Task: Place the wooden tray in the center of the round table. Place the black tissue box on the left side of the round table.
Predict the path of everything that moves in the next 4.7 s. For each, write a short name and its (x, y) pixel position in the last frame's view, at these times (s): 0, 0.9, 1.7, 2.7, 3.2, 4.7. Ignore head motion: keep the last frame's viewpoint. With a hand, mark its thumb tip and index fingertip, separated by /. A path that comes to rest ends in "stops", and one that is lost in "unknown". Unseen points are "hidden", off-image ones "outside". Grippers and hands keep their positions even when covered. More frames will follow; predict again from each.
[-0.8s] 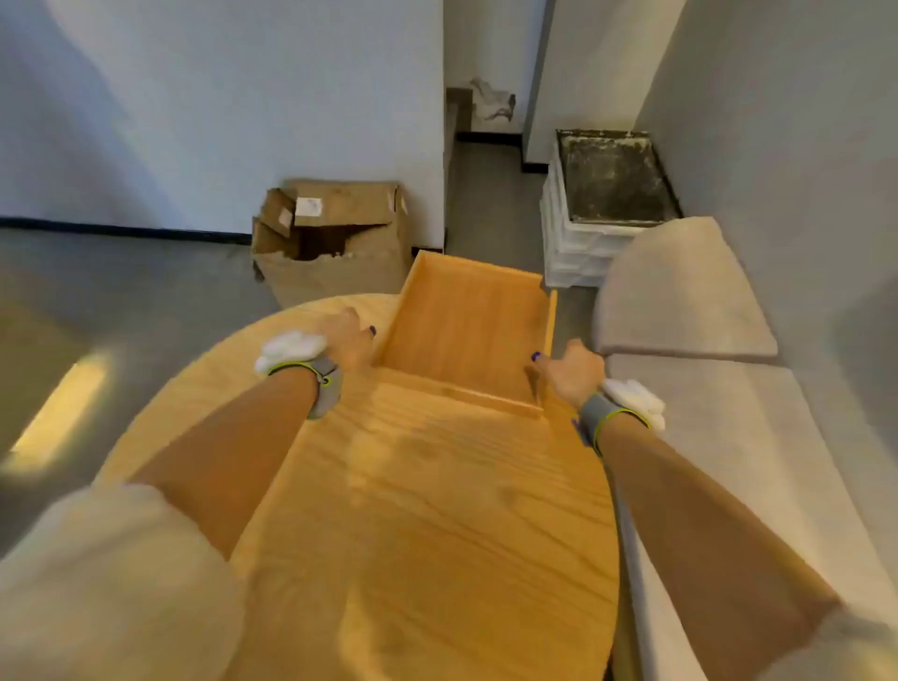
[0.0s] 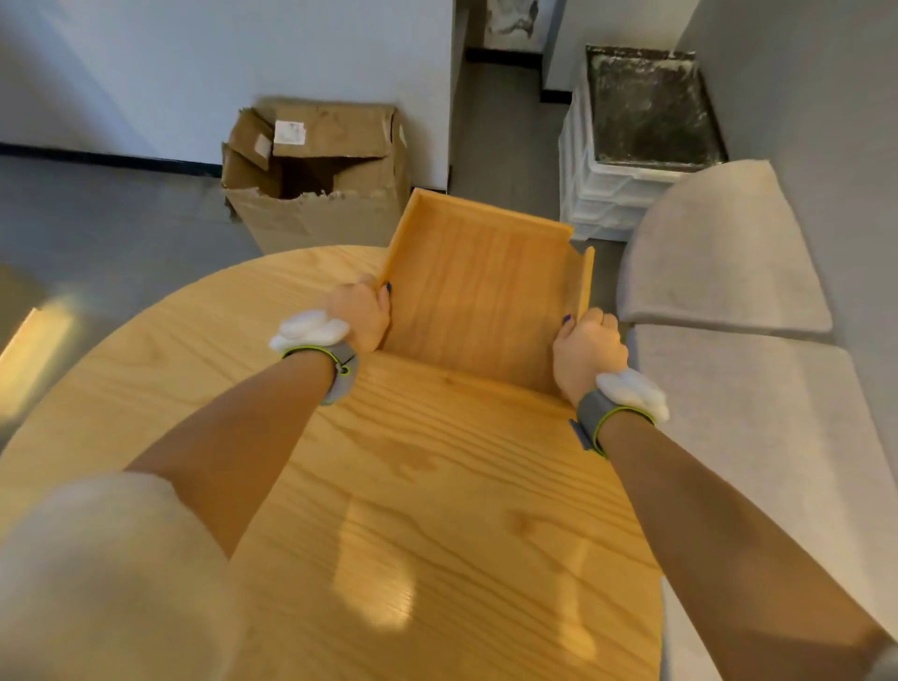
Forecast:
wooden tray: (481, 302) (356, 465) (330, 538) (318, 533) stops
black tissue box: hidden outside outside outside outside (46, 518)
left hand: (382, 281)/(361, 287) (217, 477)/(201, 481) (182, 561)/(172, 585) (93, 543)/(93, 541) outside outside
right hand: (572, 315)/(586, 323) (496, 449)/(510, 447) (468, 522)/(488, 519) (410, 521)/(438, 483) outside/(65, 585) outside/(11, 436)

